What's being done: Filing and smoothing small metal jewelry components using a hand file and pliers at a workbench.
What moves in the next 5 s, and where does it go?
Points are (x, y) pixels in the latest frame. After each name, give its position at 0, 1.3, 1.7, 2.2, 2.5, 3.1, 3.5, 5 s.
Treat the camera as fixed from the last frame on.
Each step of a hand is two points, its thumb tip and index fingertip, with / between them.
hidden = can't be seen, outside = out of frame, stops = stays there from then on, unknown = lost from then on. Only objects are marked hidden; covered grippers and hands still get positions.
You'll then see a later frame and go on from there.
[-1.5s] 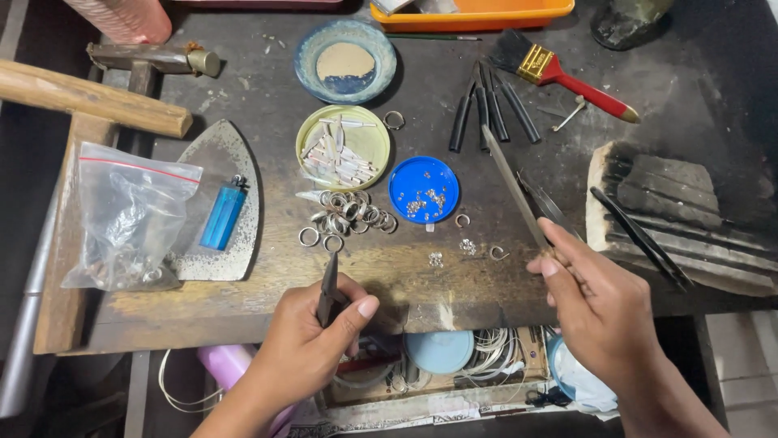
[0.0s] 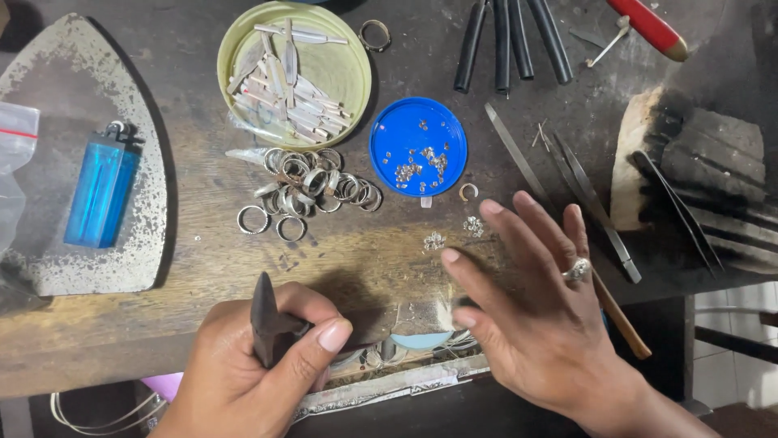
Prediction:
needle-nose pliers: (266, 322) (252, 322) (259, 320) (256, 323) (252, 329) (267, 335) (358, 392) (416, 371)
tiny metal jewelry component: hidden hidden hidden hidden hidden hidden (535, 282) (466, 342)
left hand: (341, 326)/(335, 345) (335, 325)/(328, 352) (337, 324)/(332, 349) (341, 326)/(332, 352) (339, 326)/(331, 346) (346, 333)/(335, 347) (416, 383)/(396, 390) (399, 398)/(400, 366)
right hand: (457, 304)/(448, 260) (509, 246)/(498, 241) (514, 248)/(489, 238) (530, 242)/(501, 235) (510, 240)/(507, 232) (499, 233)/(495, 244) (547, 282)/(528, 295) (482, 346)/(484, 365)

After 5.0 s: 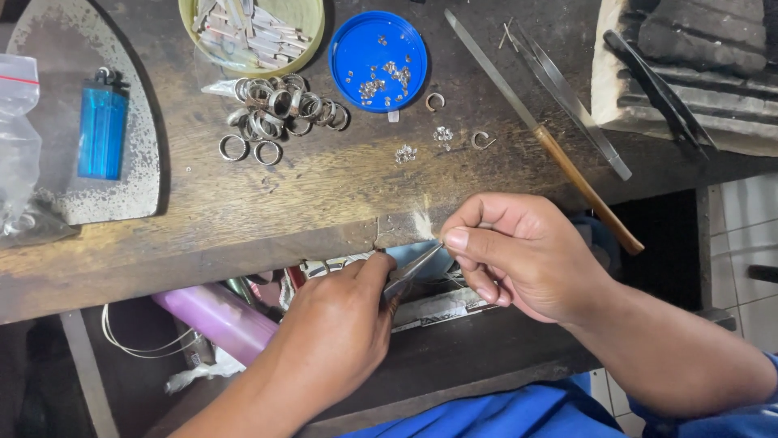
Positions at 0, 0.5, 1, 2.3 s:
tiny metal jewelry component: (441, 242) (445, 239) (444, 242) (462, 235)
left hand: (388, 303)/(387, 275) (394, 299)/(381, 294) (412, 290)/(389, 306) (419, 290)/(397, 310)
right hand: (448, 236)/(454, 255) (460, 229)/(450, 240) (448, 254)/(443, 238) (454, 256)/(444, 232)

